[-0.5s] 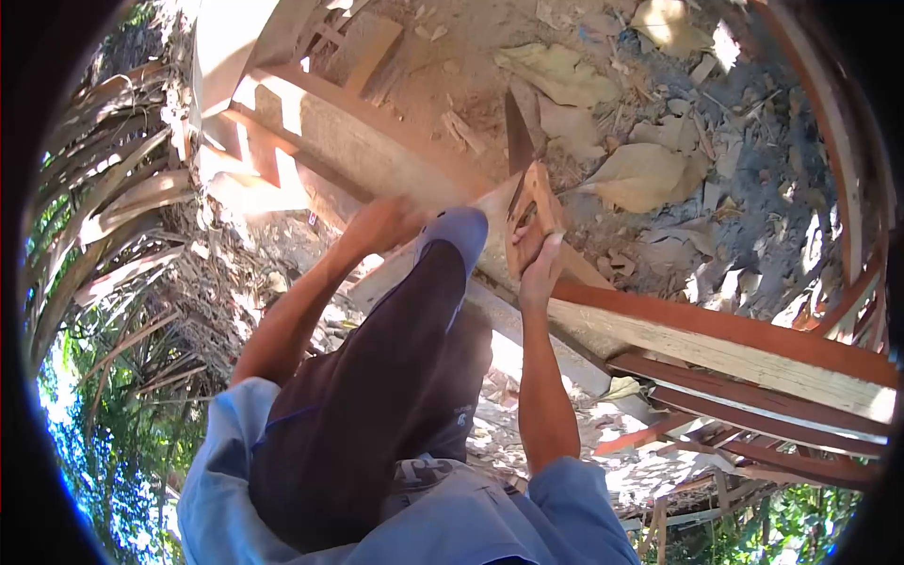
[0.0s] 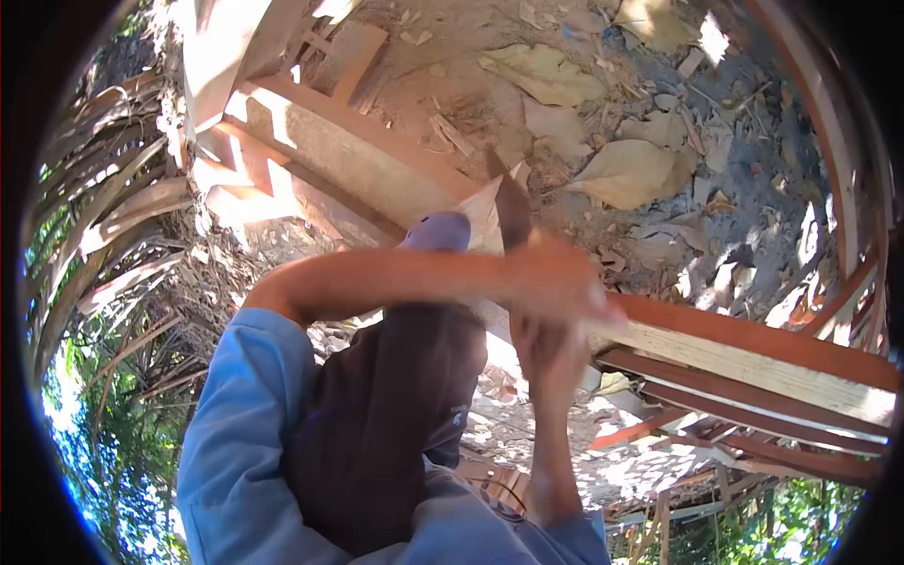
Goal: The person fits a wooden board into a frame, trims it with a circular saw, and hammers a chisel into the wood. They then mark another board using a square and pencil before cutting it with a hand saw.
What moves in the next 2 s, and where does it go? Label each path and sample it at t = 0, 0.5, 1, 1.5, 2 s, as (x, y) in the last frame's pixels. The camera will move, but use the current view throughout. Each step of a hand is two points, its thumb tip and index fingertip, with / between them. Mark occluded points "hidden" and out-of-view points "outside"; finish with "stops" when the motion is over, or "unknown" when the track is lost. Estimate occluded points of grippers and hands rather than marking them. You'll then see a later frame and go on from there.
hand saw with wooden handle: (518, 243) (517, 212) stops
left hand: (610, 328)/(570, 312) (585, 257)/(566, 260) (591, 244)/(571, 251) (575, 239)/(554, 245) (564, 270)/(546, 271)
right hand: (545, 311)/(548, 308) (522, 293)/(524, 295) (535, 249)/(517, 259) (529, 254)/(524, 255) (533, 273)/(518, 265)

